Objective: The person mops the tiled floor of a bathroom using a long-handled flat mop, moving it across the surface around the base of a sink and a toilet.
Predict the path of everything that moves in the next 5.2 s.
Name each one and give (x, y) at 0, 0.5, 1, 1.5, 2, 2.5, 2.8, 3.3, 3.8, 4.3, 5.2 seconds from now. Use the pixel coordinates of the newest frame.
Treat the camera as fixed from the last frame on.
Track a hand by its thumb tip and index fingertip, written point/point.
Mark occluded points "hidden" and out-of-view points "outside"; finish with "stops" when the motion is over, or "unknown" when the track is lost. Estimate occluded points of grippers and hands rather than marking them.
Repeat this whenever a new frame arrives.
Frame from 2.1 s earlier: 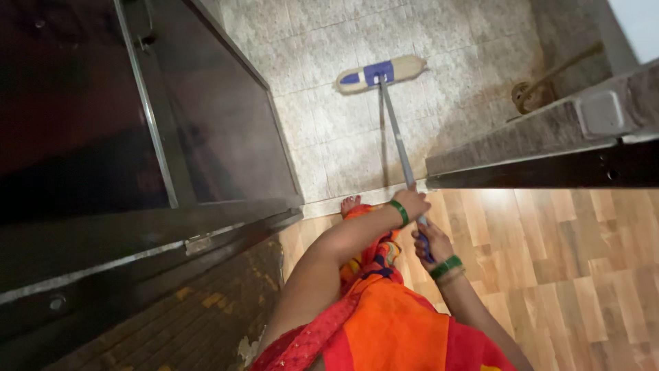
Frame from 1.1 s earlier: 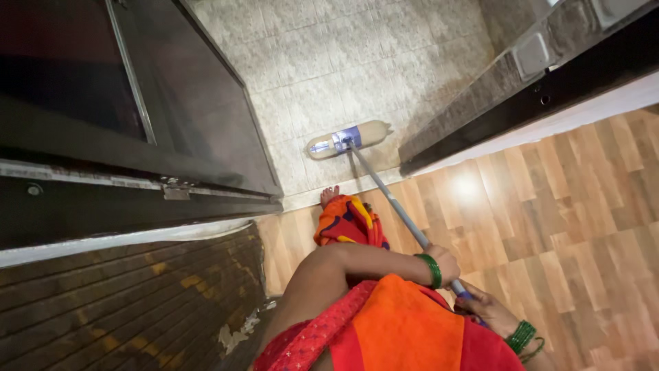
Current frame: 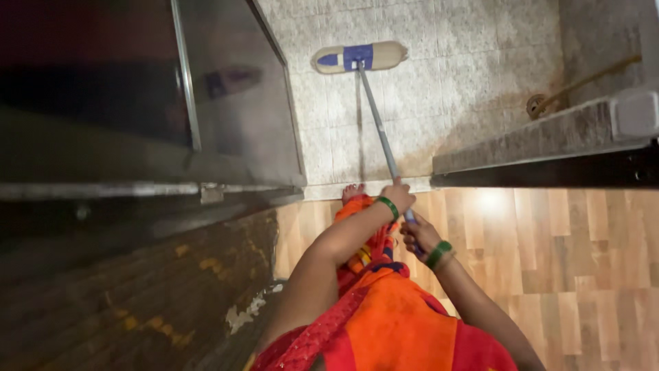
long-handled flat mop with blue and beige head: (376, 115) (394, 216) (369, 206) (340, 126) (367, 220) (395, 250) (390, 209) (369, 158) (397, 263) (402, 225) (410, 192)
left hand: (406, 201)/(408, 202) (469, 322)/(466, 310) (421, 306)/(423, 300) (369, 204)/(372, 201) (429, 307)/(429, 306) (452, 366)/(451, 360) (431, 302)/(428, 301) (395, 237)/(399, 230) outside/(453, 364) (438, 336)/(438, 333) (437, 299)/(439, 295)
right hand: (406, 224)/(404, 213) (487, 336)/(476, 325) (429, 323)/(422, 310) (368, 221)/(367, 217) (438, 328)/(436, 327) outside (438, 328)/(430, 320) (399, 252)/(400, 256) outside (444, 354)/(439, 355) (449, 318)/(442, 317)

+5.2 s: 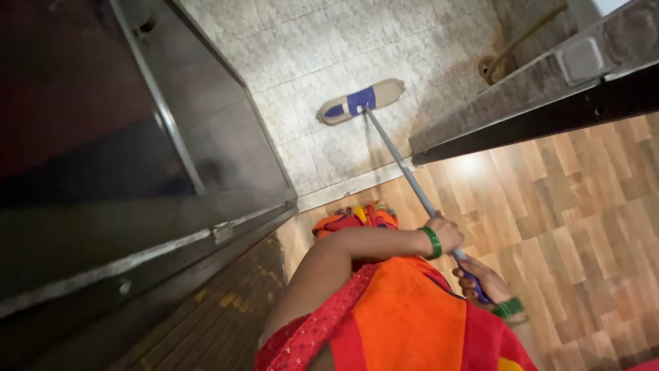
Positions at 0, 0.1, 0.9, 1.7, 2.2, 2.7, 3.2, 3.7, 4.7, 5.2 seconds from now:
long-handled flat mop with blue and beige head: (397, 158) (400, 163) (413, 121) (384, 21) outside (363, 29) (360, 33) outside (331, 49) outside
left hand: (448, 249)/(449, 244) (454, 254)/(454, 250) (456, 189)/(456, 184) (410, 90)/(414, 89) (362, 13)/(369, 6) (403, 104)/(401, 101) (398, 114)/(399, 116) (348, 19)/(352, 17) (401, 138)/(399, 125) (353, 62)/(356, 59)
right hand: (463, 261)/(457, 262) (470, 268)/(460, 264) (464, 202)/(457, 204) (418, 99)/(419, 102) (362, 13)/(362, 16) (408, 118)/(405, 120) (407, 139)/(413, 124) (347, 35)/(355, 23) (403, 147)/(403, 122) (361, 77)/(362, 65)

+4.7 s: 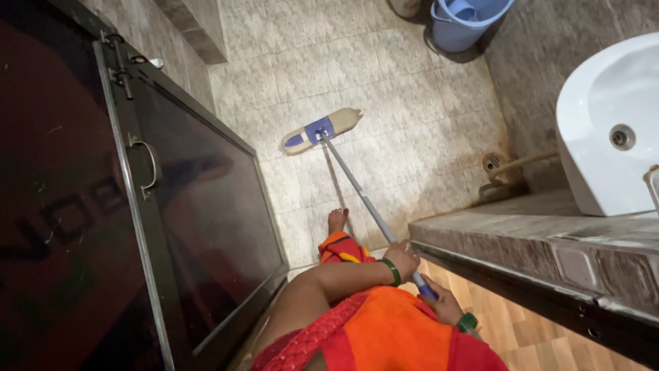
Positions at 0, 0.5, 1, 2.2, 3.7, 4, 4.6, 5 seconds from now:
long-handled flat mop with blue and beige head: (352, 180) (327, 118) (304, 87) (359, 115) (408, 165) (420, 108) (408, 126) (408, 179)
left hand: (414, 277)/(412, 261) (372, 189)/(375, 184) (343, 146)/(337, 133) (389, 187)/(393, 181) (421, 258)/(423, 251) (423, 189)/(427, 184) (410, 211)/(416, 207) (433, 284)/(434, 277)
right hand: (415, 297)/(417, 269) (379, 207)/(380, 192) (341, 163)/(341, 158) (393, 203)/(398, 193) (421, 267)/(420, 257) (421, 193)/(422, 186) (409, 217)/(409, 213) (431, 309)/(439, 279)

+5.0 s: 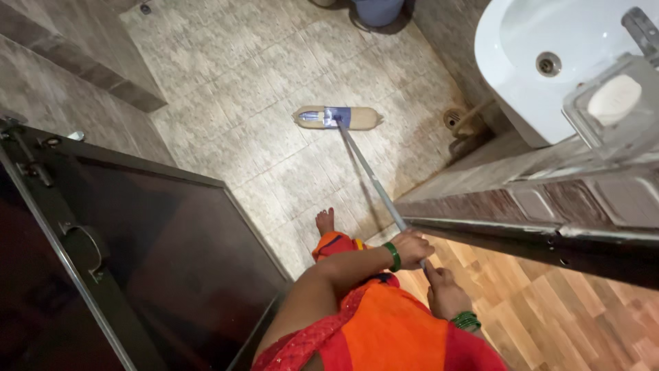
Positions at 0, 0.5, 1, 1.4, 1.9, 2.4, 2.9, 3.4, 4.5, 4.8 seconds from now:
long-handled flat mop with blue and beige head: (369, 169) (363, 112) (336, 76) (346, 170) (346, 200) (284, 116) (269, 126) (330, 215) (228, 151) (272, 177)
left hand: (424, 263)/(423, 256) (401, 186)/(404, 180) (371, 141)/(373, 140) (413, 245)/(412, 242) (433, 279)/(428, 273) (348, 176)/(350, 172) (339, 181)/(341, 181) (426, 280)/(420, 274) (300, 188)/(301, 186) (355, 220)/(356, 219)
right hand: (428, 288)/(427, 257) (408, 201)/(402, 177) (368, 161)/(370, 138) (421, 274)/(417, 248) (438, 292)/(440, 271) (351, 191)/(351, 174) (343, 202)/(339, 182) (432, 287)/(432, 288) (298, 195)/(300, 197) (361, 230)/(362, 231)

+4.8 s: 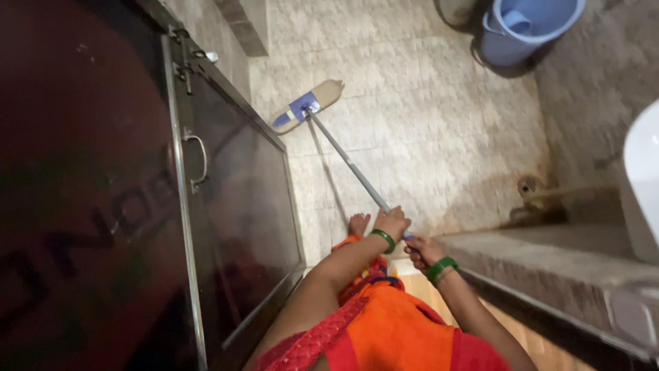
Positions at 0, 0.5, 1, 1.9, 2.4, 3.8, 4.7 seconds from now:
long-handled flat mop with blue and beige head: (343, 154) (407, 201) (421, 126) (462, 216) (443, 236) (421, 276) (388, 149)
left hand: (403, 227)/(404, 227) (442, 316)/(447, 311) (438, 218)/(442, 218) (465, 315)/(466, 316) (459, 356)/(458, 350) outside (414, 226)/(414, 226)
right hand: (407, 239)/(408, 241) (447, 323)/(439, 323) (438, 225)/(437, 228) (467, 329)/(465, 328) (461, 358)/(458, 366) outside (410, 236)/(409, 242)

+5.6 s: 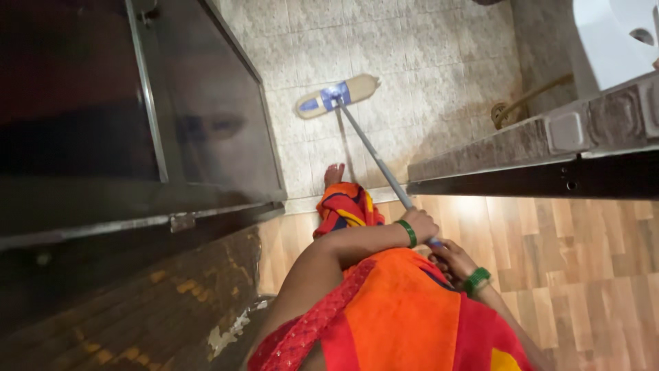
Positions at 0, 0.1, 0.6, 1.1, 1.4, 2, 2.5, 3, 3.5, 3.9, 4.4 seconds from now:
long-handled flat mop with blue and beige head: (373, 153) (376, 165) (349, 122) (323, 78) (340, 131) (373, 186) (322, 99) (326, 115) (371, 205) (385, 209) (388, 119)
left hand: (429, 234)/(426, 234) (433, 247)/(431, 246) (394, 208)/(395, 205) (358, 158)/(359, 160) (385, 212)/(386, 211) (442, 272)/(439, 265) (371, 175)/(372, 174) (365, 190)/(368, 189) (415, 300)/(416, 299) (406, 307)/(410, 303) (394, 207)/(396, 205)
right hand: (434, 247)/(431, 244) (444, 259)/(438, 256) (398, 214)/(396, 215) (356, 166)/(357, 170) (387, 222)/(386, 223) (448, 277)/(444, 274) (370, 183)/(370, 185) (367, 198)/(366, 197) (422, 316)/(418, 314) (412, 318)/(410, 319) (392, 210)/(391, 211)

